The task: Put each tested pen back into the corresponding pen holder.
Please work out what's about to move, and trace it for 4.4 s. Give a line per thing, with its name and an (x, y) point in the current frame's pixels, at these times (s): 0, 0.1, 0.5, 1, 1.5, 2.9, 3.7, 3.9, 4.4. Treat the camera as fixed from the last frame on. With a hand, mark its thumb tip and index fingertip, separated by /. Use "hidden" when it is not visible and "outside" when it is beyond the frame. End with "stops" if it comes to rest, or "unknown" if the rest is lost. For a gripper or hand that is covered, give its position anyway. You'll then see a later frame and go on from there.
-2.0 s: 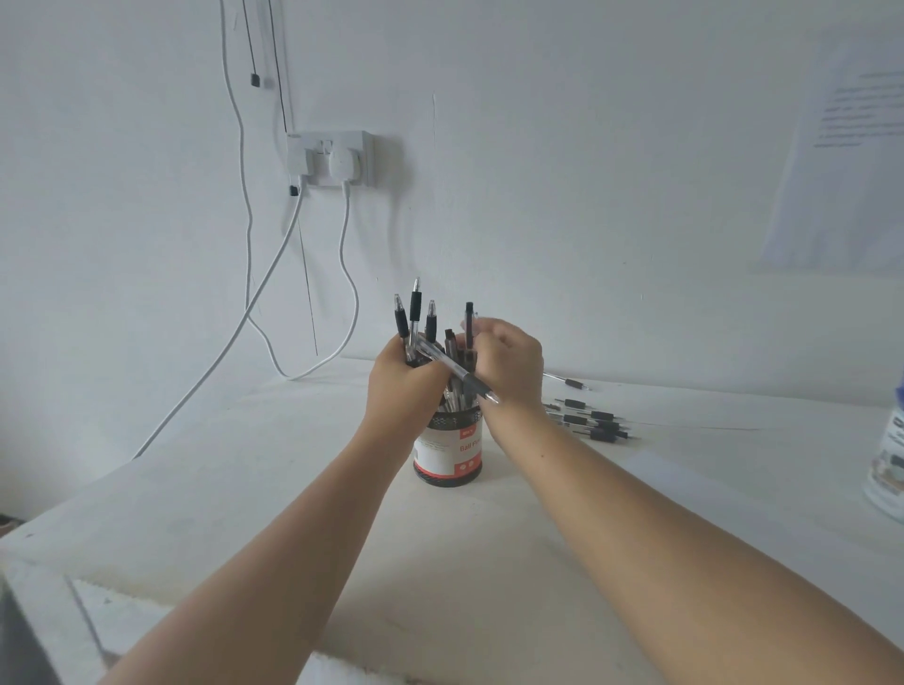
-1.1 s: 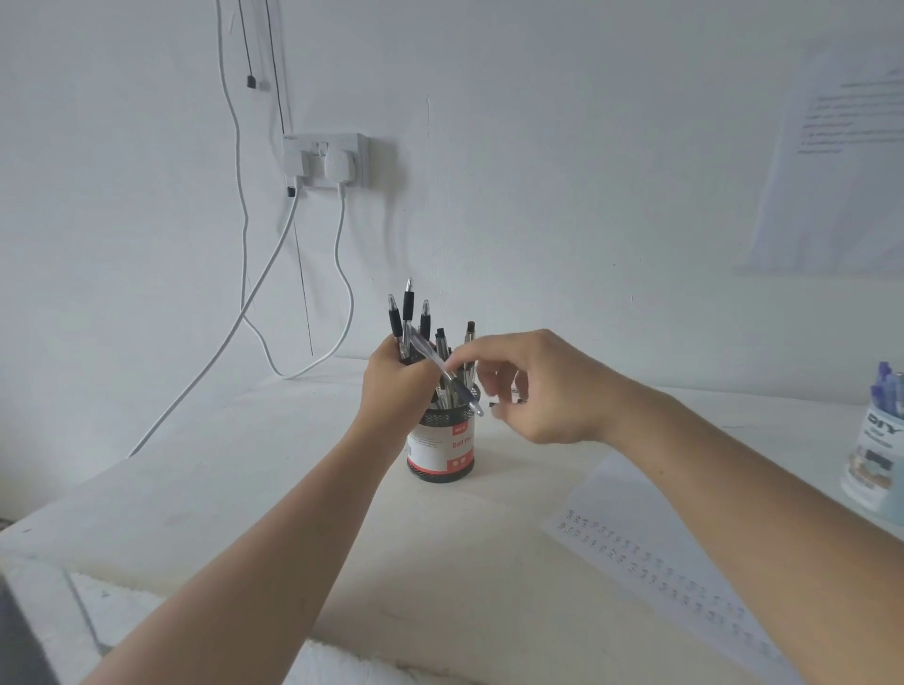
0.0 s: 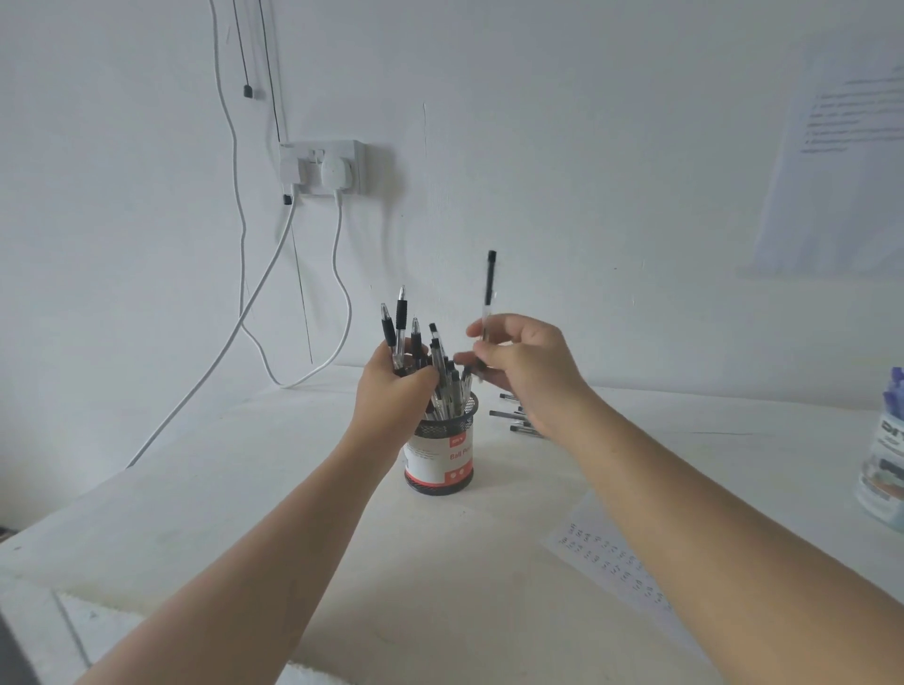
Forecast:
bunch of black gel pens: (404, 347) (403, 347) (405, 349) (411, 350) (429, 360) (415, 390) stops
black and clear gel pen: (487, 311) (481, 329) (456, 369) hidden hidden hidden hidden hidden hidden
bunch of black gel pens: (518, 417) (518, 417) (518, 417) (518, 417) (518, 417) (518, 417) (543, 402) (545, 415) (527, 435)
black and clear gel pen: hidden hidden hidden hidden hidden hidden hidden (382, 446) (380, 421)
left hand: (429, 374)/(431, 353) (431, 375)/(433, 355) (433, 379)/(440, 364) (431, 331)/(436, 345) (422, 345)/(451, 354) unknown
right hand: (479, 350)/(468, 340) (467, 364)/(460, 353) (485, 355)/(467, 336) (447, 328)/(437, 354) (428, 309)/(413, 325) (543, 380)/(535, 365) (503, 398)/(529, 396) (531, 440)/(531, 413) (537, 443)/(534, 436)

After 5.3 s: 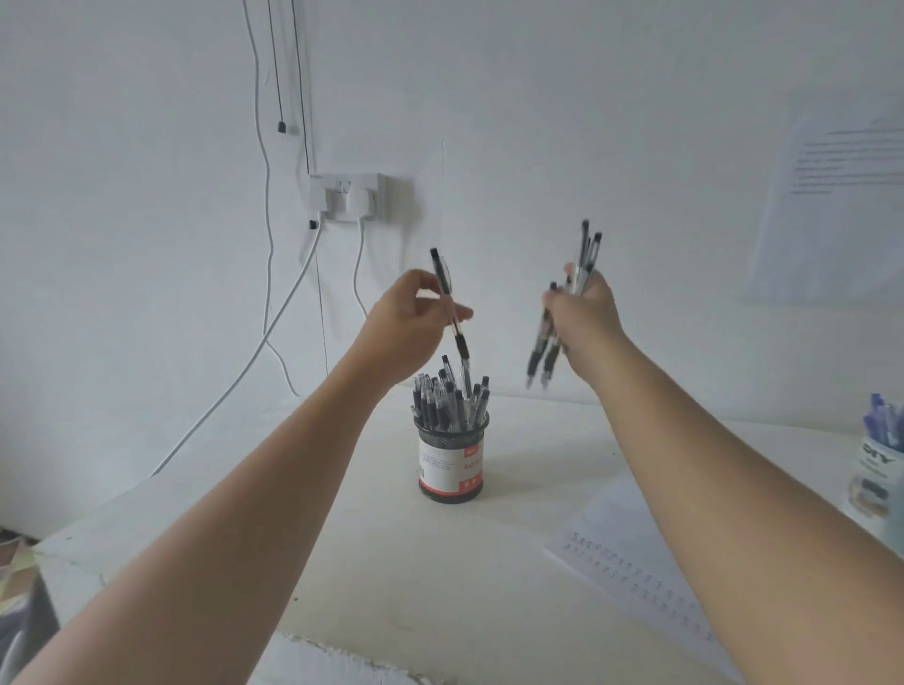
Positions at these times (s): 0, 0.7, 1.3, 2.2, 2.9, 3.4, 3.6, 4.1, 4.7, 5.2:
black mesh pen holder with red and white label: (451, 462) (451, 462) (451, 462) (451, 462) (451, 462) (471, 459) (515, 449) (552, 436) (565, 411) (562, 413)
white paper sheet with pen scribbles: (650, 572) (650, 572) (650, 572) (650, 572) (650, 572) (751, 622) (701, 612) (683, 570) (628, 508) (630, 498)
bunch of black gel pens: (568, 305) (470, 335) (468, 363) (464, 389) (458, 388) hidden hidden hidden hidden hidden
black and clear gel pen: (452, 316) (436, 383) hidden hidden hidden hidden hidden hidden hidden hidden
left hand: (442, 302)/(446, 297) (436, 324)/(445, 310) (488, 311)/(496, 323) (449, 344)/(467, 353) (465, 370)/(433, 332) (504, 434)/(433, 365) (548, 423)/(482, 361) (584, 419)/(530, 359) (594, 393)/(548, 359) (590, 399)/(545, 379)
right hand: (551, 298)/(557, 277) (447, 352)/(445, 328) (446, 365)/(455, 363) (474, 355)/(471, 375) (489, 403)/(479, 345) (654, 572)/(601, 502) (598, 531)/(609, 475) (615, 506)/(625, 459) (593, 458)/(618, 431) (718, 424)/(724, 409)

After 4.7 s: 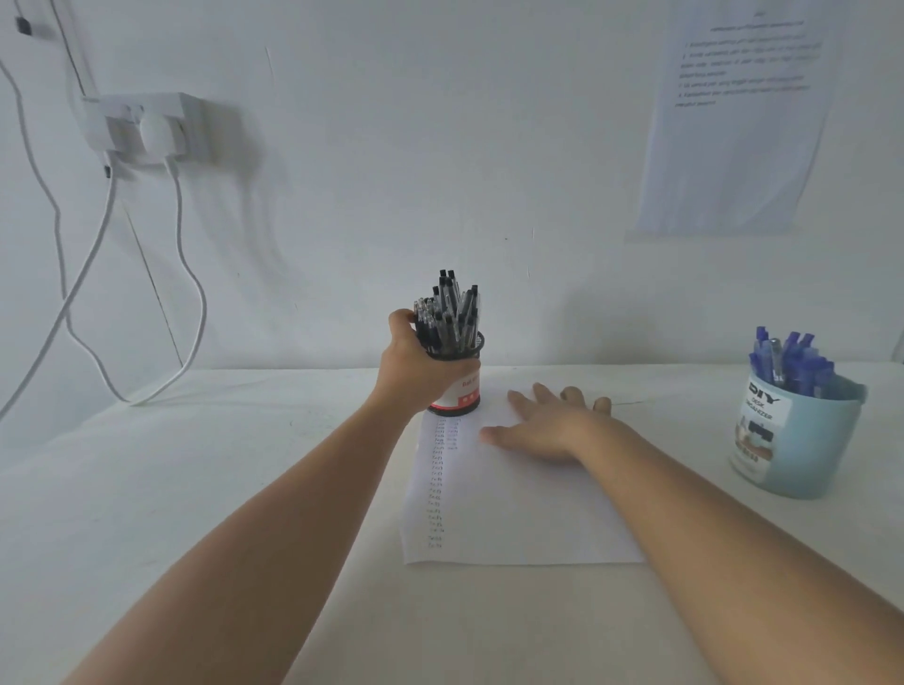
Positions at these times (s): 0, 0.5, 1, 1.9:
light blue pen holder with blue pens: (794, 435) (794, 435) (705, 399) (527, 369)
left hand: (477, 357)/(424, 321) (473, 364)/(425, 346) (468, 379)/(430, 365) (478, 368)/(429, 335)
right hand: (481, 431)/(513, 393) (605, 380)/(609, 362) (682, 399)/(755, 341) (497, 374)/(564, 312)

